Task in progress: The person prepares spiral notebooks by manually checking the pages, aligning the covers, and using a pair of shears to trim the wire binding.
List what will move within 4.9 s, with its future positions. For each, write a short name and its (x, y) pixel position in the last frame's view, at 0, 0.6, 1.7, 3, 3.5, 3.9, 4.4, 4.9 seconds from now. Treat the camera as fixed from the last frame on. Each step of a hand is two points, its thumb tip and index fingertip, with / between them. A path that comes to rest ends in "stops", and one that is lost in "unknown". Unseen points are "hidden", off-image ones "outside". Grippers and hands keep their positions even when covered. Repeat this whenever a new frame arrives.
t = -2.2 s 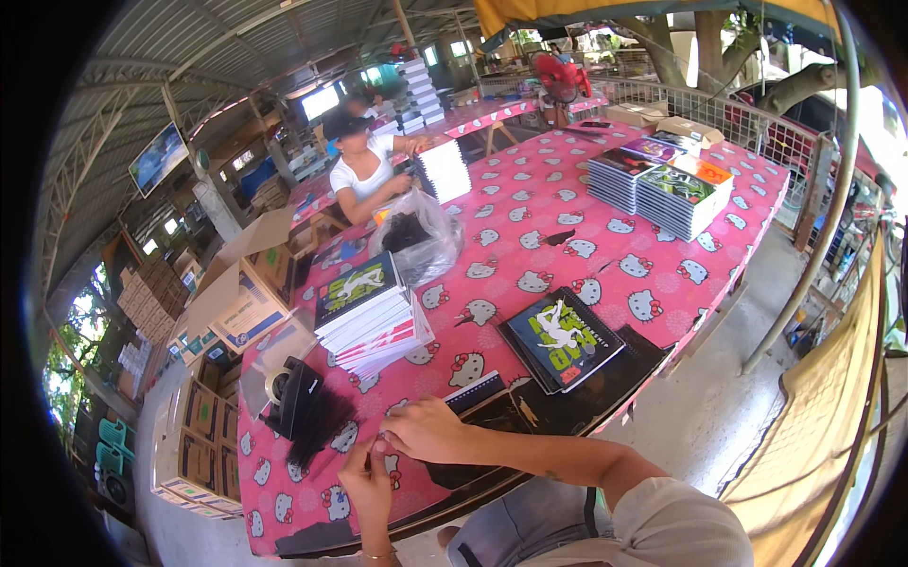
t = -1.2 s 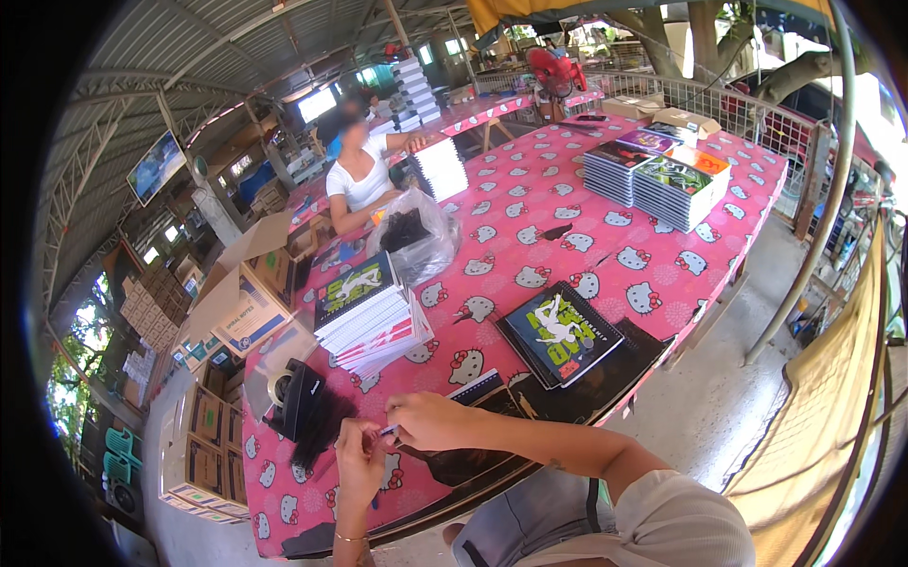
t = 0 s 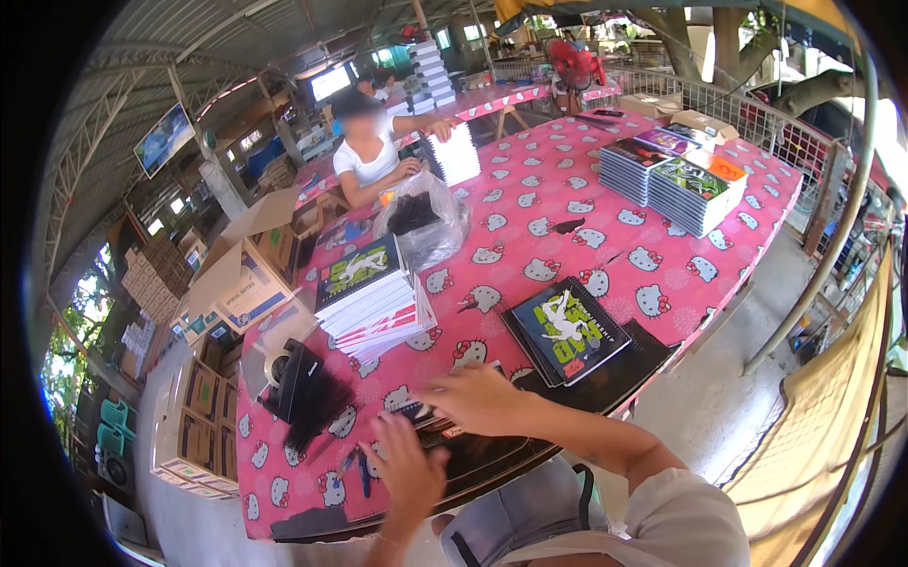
dark badminton-cover notebook: (437, 398) (449, 402) (454, 404) (431, 414) (459, 396) (555, 302) (555, 326) (555, 326)
dark badminton-cover notebook: (357, 269) (357, 269) (357, 269) (357, 269) (357, 269) (356, 270) (454, 382) (437, 421)
black spiral binding coil: (380, 427) (395, 420) (424, 408) (415, 412) (430, 393) (528, 315) (581, 310) (581, 310)
left hand: (432, 441)/(388, 412) (450, 423)/(401, 388) (488, 448)/(454, 406) (463, 398)/(455, 391) (460, 391)/(459, 376) (350, 302)/(350, 288) (413, 373)/(418, 356) (394, 437)/(366, 414)
right hand: (440, 416)/(422, 399) (452, 404)/(433, 394) (463, 405)/(460, 391) (483, 388)/(479, 383) (482, 386)/(478, 379) (575, 354)/(565, 330) (505, 392)/(500, 373) (475, 418)/(479, 376)

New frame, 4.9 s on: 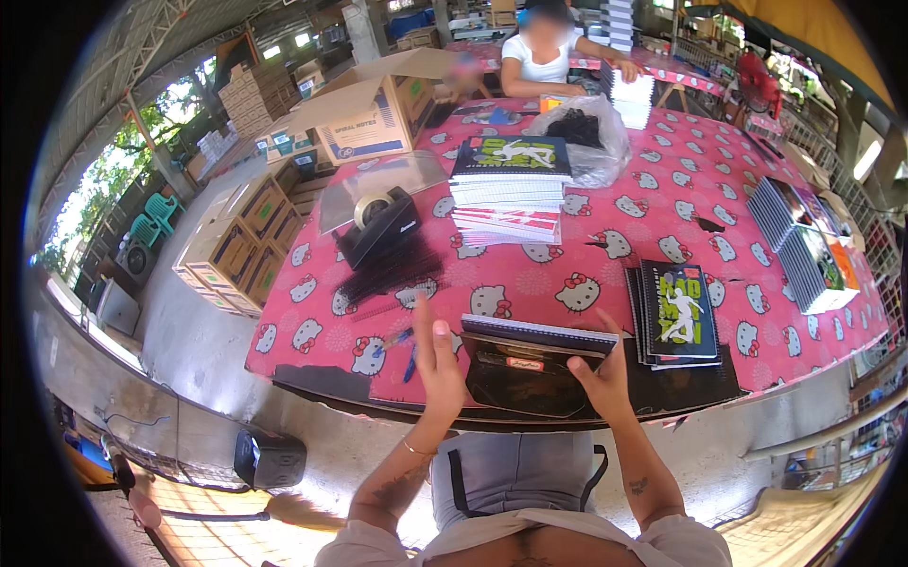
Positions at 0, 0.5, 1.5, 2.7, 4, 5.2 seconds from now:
dark badminton-cover notebook: (536, 342) (531, 328) (561, 323) (545, 323) (551, 332) (540, 333)
black spiral binding coil: hidden (424, 274) (460, 317) (464, 317) (497, 331) (506, 326)
left hand: (480, 336)/(463, 299) (442, 280)/(442, 265) (482, 325)/(477, 306) (524, 368)/(494, 319) (550, 373)/(537, 329) (564, 361)/(545, 305)
right hand: (568, 357)/(589, 316) (542, 331)/(557, 290) (500, 325)/(503, 319) (535, 320)/(529, 311) (581, 339)/(585, 288) (569, 343)/(566, 333)

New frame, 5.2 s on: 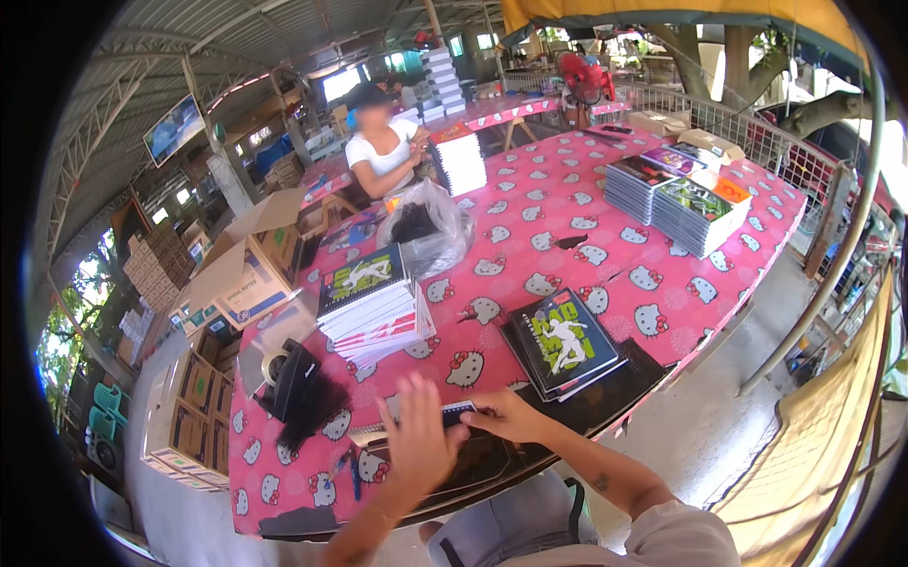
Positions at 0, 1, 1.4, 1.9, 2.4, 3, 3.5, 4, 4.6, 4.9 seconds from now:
dark badminton-cover notebook: (433, 422) (419, 423) (430, 421) (562, 319) (556, 331) stops
dark badminton-cover notebook: (362, 279) (362, 279) (362, 279) (357, 273) (447, 386) (431, 424) (442, 407) (441, 404) (447, 403) (447, 400)
black spiral binding coil: (409, 427) (411, 420) (415, 420) hidden hidden (587, 314) stops
black spiral binding coil: hidden hidden hidden hidden hidden hidden hidden (357, 449) (349, 439) (349, 431)
left hand: (466, 436)/(425, 398) (456, 412)/(448, 405) (434, 413)/(429, 405) (353, 301)/(351, 289) (401, 378)/(402, 364) (373, 447)/(358, 425) (324, 408)/(315, 400) (375, 443)/(369, 433) (371, 436)/(362, 424) (375, 435)/(370, 429)
right hand: (462, 419)/(457, 412) (472, 408)/(463, 395) (459, 401)/(460, 387) (581, 335)/(587, 289) (489, 395)/(485, 371) (466, 417)/(469, 378) (463, 401)/(474, 353) (392, 424)/(393, 418) stops

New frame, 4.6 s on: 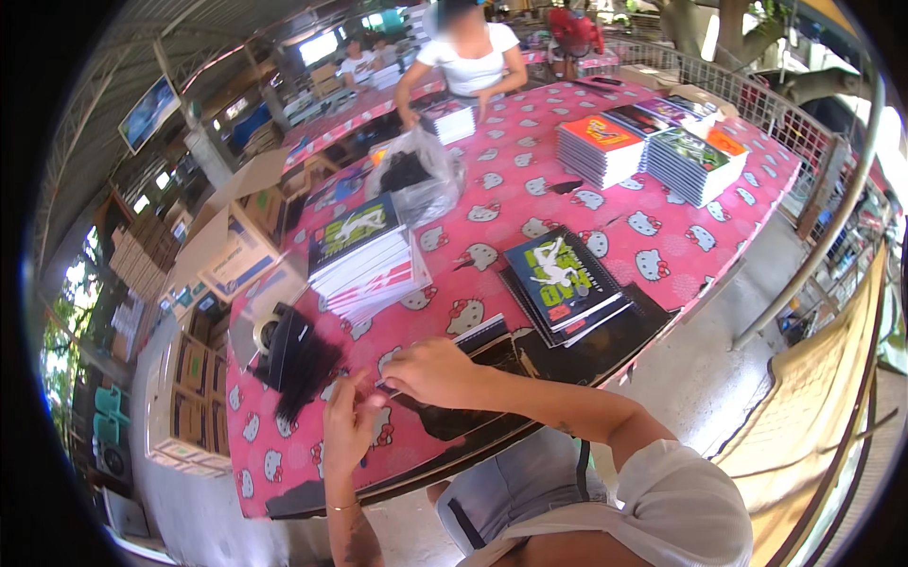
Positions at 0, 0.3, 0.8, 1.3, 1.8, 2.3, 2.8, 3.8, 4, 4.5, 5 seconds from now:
dark badminton-cover notebook: (454, 353) (456, 350) (451, 353) (451, 355) (435, 364) (436, 359) (444, 365) (428, 375) (420, 379) (426, 375) (434, 372)
black spiral binding coil: (355, 398) (354, 390) (361, 387) (400, 369) (401, 370) (410, 367) (421, 368) (411, 373) (409, 375) (417, 371) (421, 372)
left hand: (378, 393)/(367, 380) (382, 392)/(376, 386) (391, 382)/(380, 370) (445, 400)/(398, 371) (450, 397)/(406, 355) (459, 382)/(417, 343) (469, 384)/(422, 339) (482, 384)/(432, 340) (489, 389)/(440, 343) (462, 363)/(455, 357) (438, 375)/(435, 361)
right hand: (392, 384)/(399, 378) (396, 379)/(398, 374) (423, 377)/(411, 368) (443, 368)/(421, 351) (450, 358)/(437, 349) (460, 362)/(441, 326) (462, 367)/(456, 353) (463, 370)/(460, 361) (461, 373)/(467, 367) (479, 356)/(470, 346) (468, 363)/(466, 339)

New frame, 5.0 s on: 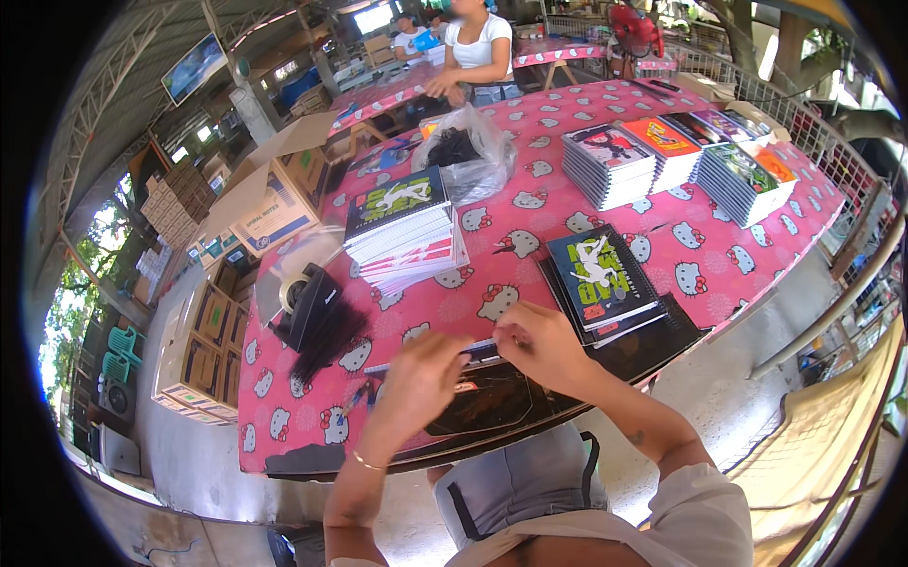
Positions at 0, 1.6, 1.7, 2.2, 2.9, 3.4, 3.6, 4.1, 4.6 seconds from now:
dark badminton-cover notebook: (461, 354) (603, 272) stops
dark badminton-cover notebook: hidden (465, 362) (475, 352) (491, 332) (453, 345) (478, 331) stops
black spiral binding coil: (447, 352) (636, 261) stops
black spiral binding coil: hidden hidden hidden hidden (340, 349) (378, 380) (381, 376) (385, 364) (403, 352)
left hand: (465, 358)/(464, 344) (415, 383)/(396, 360) (414, 376)/(399, 356) (353, 341)/(346, 339) (349, 337)/(342, 328) (406, 364)/(402, 352) (406, 361)/(401, 350) (420, 354)/(409, 340) (438, 350)/(413, 318)
right hand: (498, 350)/(499, 326) (499, 370)/(510, 331) (507, 363)/(517, 325) (518, 337)/(522, 303) (464, 347)/(458, 311) (421, 349)/(422, 344) (423, 350)/(423, 344) (433, 350)/(431, 343) (457, 343)/(449, 335)

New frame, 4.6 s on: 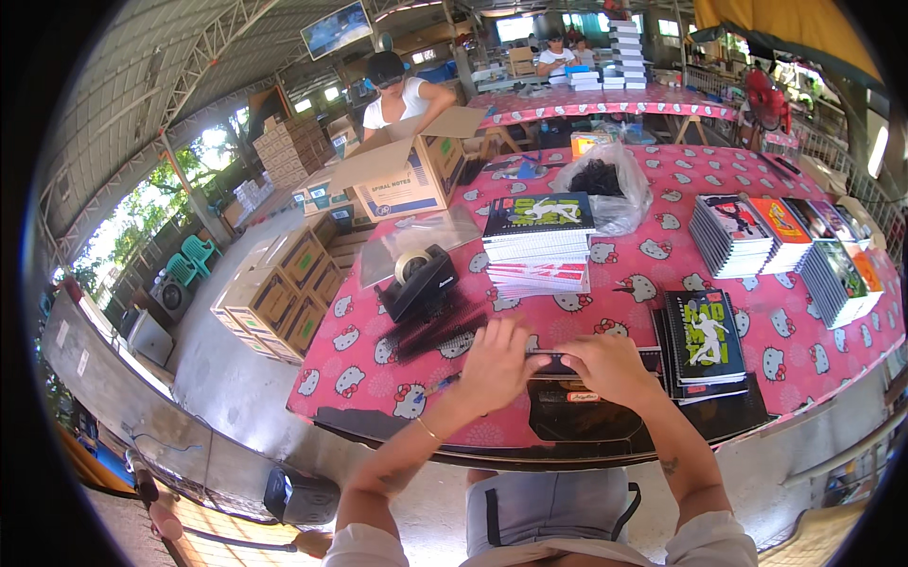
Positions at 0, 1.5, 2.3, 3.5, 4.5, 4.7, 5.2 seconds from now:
blue-handled cutting pliers: (440, 386) (440, 386) (440, 386) (440, 386) (511, 406) stops
black spiral binding coil: (511, 354) (559, 367) (572, 370) (582, 364) stops
left hand: (544, 362)/(530, 326) (591, 413)/(572, 361) (587, 403)/(568, 349) (626, 435)/(615, 378) (490, 401)/(507, 398) (487, 395)/(511, 393) (490, 394)/(515, 391)
right hand: (566, 361)/(559, 351) (592, 377)/(586, 345) (597, 386)/(600, 371) (612, 399)/(615, 382) (531, 375)/(533, 353) (530, 373)/(533, 352) (531, 362)/(534, 358)

